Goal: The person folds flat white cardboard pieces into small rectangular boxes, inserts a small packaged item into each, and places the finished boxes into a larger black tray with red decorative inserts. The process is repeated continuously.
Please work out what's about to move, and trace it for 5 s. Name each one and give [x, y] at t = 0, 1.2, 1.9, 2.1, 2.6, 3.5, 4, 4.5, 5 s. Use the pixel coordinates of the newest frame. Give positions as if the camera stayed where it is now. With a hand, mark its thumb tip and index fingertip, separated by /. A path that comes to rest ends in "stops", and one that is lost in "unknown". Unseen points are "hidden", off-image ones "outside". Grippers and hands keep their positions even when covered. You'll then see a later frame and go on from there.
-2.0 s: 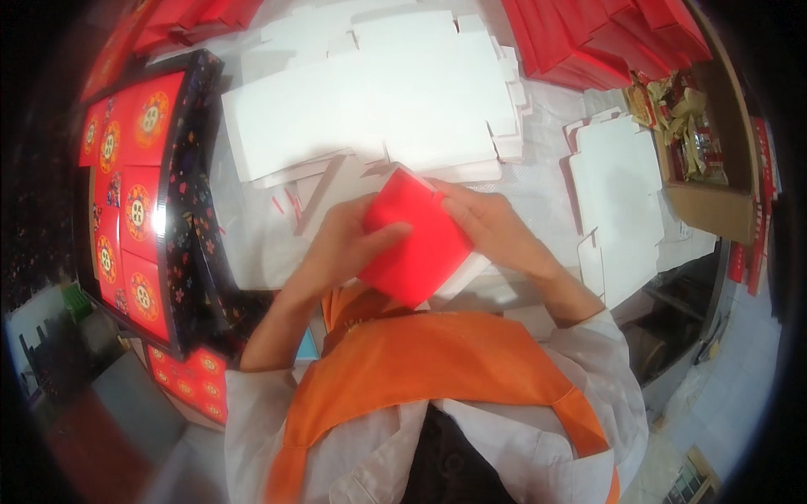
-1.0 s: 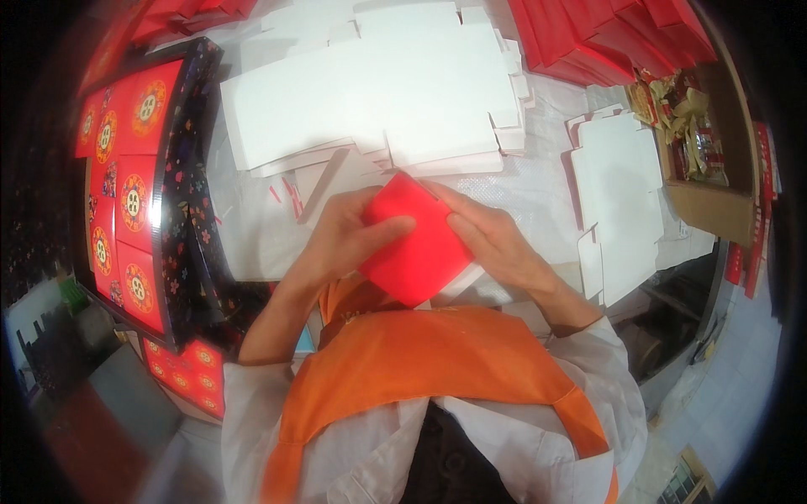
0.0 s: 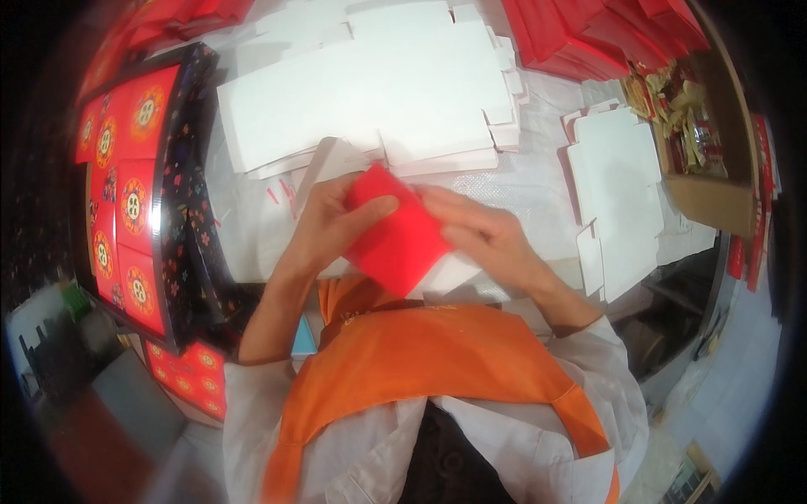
red cardboard box: [397, 232] [406, 262] [409, 266] [409, 266] [406, 202] [358, 178] [383, 181] [370, 172] [397, 188]
gold wrapped packet: hidden hidden hidden hidden hidden [665, 147] [456, 90] hidden hidden
left hand: [393, 203]/[393, 191] [357, 235]/[339, 224] [369, 231]/[369, 228] [362, 234]/[362, 240] [353, 189]/[333, 163] [311, 181]/[283, 149] [335, 193]/[306, 172] [324, 195]/[295, 176] [333, 215]/[316, 198]
right hand: [448, 228]/[429, 194] [464, 204]/[456, 197] [452, 208]/[441, 210] [449, 213]/[442, 222] [546, 123]/[542, 112] [679, 160]/[699, 147] [466, 115]/[493, 83] [488, 149]/[473, 132] [475, 174]/[471, 148]

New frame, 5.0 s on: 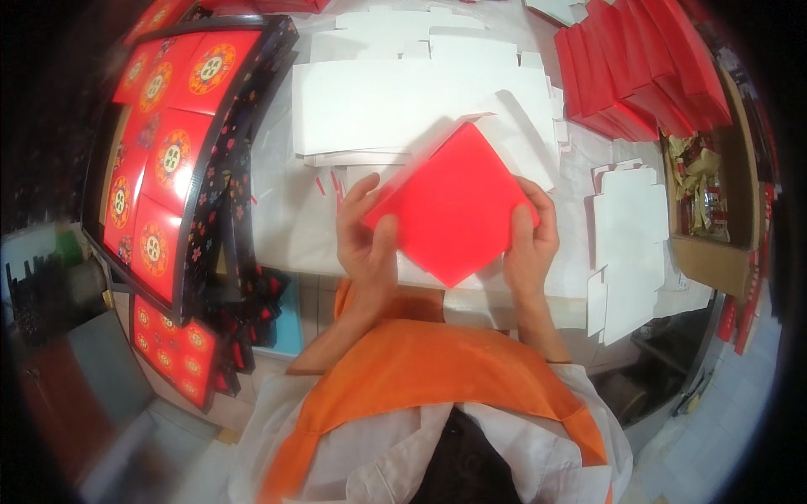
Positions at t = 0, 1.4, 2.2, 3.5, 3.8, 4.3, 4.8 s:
red cardboard box: [451, 204] [434, 293] [450, 272] [93, 168] [101, 167] [101, 163] [101, 158]
left hand: [387, 216]/[374, 196] [408, 260]/[407, 249] [395, 259]/[416, 231] [109, 196]/[91, 161] [115, 189]/[100, 165] [112, 179]/[94, 182] [118, 172]/[99, 172]
right hand: [520, 205]/[519, 182] [473, 250]/[472, 245] [507, 229]/[506, 233] [494, 116]/[479, 116] [479, 105]/[465, 105] [241, 141]/[213, 115] [240, 155]/[209, 127]

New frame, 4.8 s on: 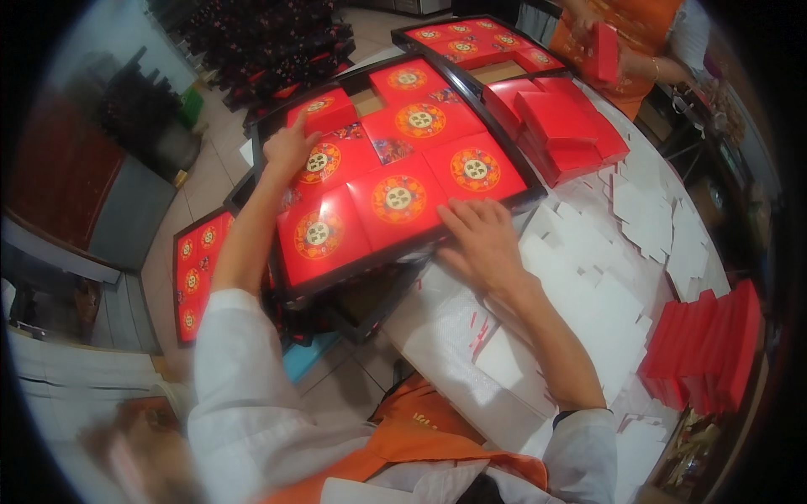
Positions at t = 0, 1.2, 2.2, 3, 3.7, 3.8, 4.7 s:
red cardboard box: [322, 111] [318, 111] [358, 103] stops
red cardboard box: [577, 309] [577, 309] [577, 309] [577, 309] [569, 329] [571, 327] [559, 392]
black gift tray: [387, 170] [384, 166] [395, 168] [400, 189] stops
left hand: [319, 135]/[302, 114] [303, 105]/[305, 119] [333, 113]/[331, 115] [401, 239]/[405, 215] [504, 286]/[510, 260] [505, 282]/[512, 260] [519, 379]/[554, 337]
right hand: [446, 252]/[446, 212] [442, 255]/[441, 230] [448, 258]/[445, 231] [656, 421]/[660, 414] [610, 381]/[631, 370] [610, 382]/[631, 371] [613, 404]/[616, 389]

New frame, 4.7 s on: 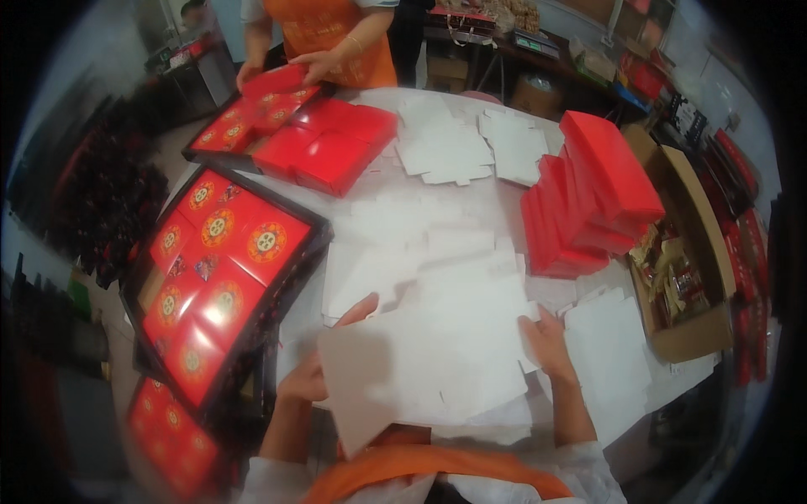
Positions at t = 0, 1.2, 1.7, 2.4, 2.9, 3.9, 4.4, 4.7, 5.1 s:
red cardboard box: [429, 353] [433, 383] [429, 388] [430, 391] [441, 380] [429, 413] [427, 417] [432, 418] [419, 347]
left hand: [360, 368]/[366, 318] [426, 374]/[416, 368] [425, 377]/[422, 372] [427, 373]/[425, 368] [440, 354]/[439, 338] [405, 385]/[394, 372] [402, 387]/[400, 389] [413, 396]/[407, 374] [397, 330]/[391, 313]
right hand: [522, 320]/[517, 306] [462, 362]/[448, 347] [459, 380]/[448, 355] [458, 386]/[446, 357] [461, 371]/[468, 323] [466, 383]/[468, 373] [463, 385]/[459, 387] [459, 388]/[456, 395] [568, 323]/[570, 314]

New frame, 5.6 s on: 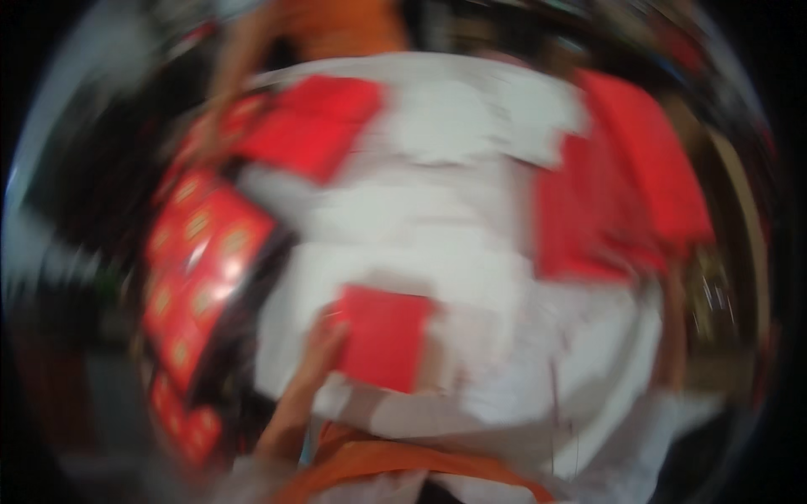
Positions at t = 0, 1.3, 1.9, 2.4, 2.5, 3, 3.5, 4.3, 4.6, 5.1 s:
red cardboard box: [382, 338] [347, 338] [374, 343] [404, 446] [402, 447] [395, 443] stops
left hand: [348, 318]/[342, 301] [309, 350]/[283, 316] [337, 354]/[312, 321] [373, 423]/[380, 409] [368, 415]/[373, 414] [380, 415]/[367, 401] [378, 415]/[380, 409] [368, 415]/[378, 411] stops
right hand: [662, 257]/[667, 233] [437, 323]/[449, 292] [425, 366]/[439, 323] [440, 403]/[434, 394] [442, 409]/[437, 407] [438, 422]/[445, 410] [436, 417]/[433, 414] stops

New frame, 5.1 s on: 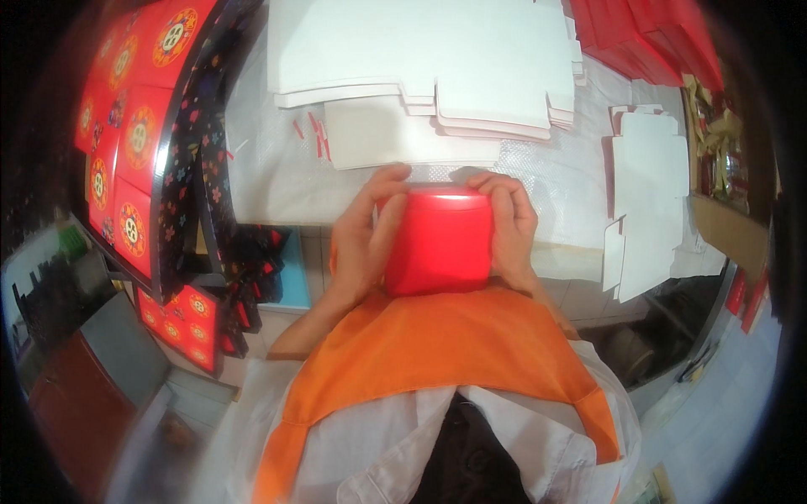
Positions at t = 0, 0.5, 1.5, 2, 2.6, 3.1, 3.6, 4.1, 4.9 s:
red cardboard box: [439, 239] [441, 238] [434, 237] [436, 241] [436, 243] [468, 214] [186, 176] [60, 221] [77, 193]
left hand: [399, 200]/[403, 190] [393, 199]/[405, 187] [374, 191]/[389, 178] [388, 203]/[399, 192] [396, 208]/[398, 198] [399, 253]/[427, 189] [198, 295]/[164, 143] [78, 249]/[53, 212] [85, 218]/[71, 179]
right hand: [492, 191]/[482, 191] [499, 180]/[486, 179] [499, 188]/[477, 183] [483, 185]/[476, 183] [486, 193]/[464, 196] [541, 149]/[529, 151] outside [204, 50]/[198, 38] [197, 71]/[195, 64]

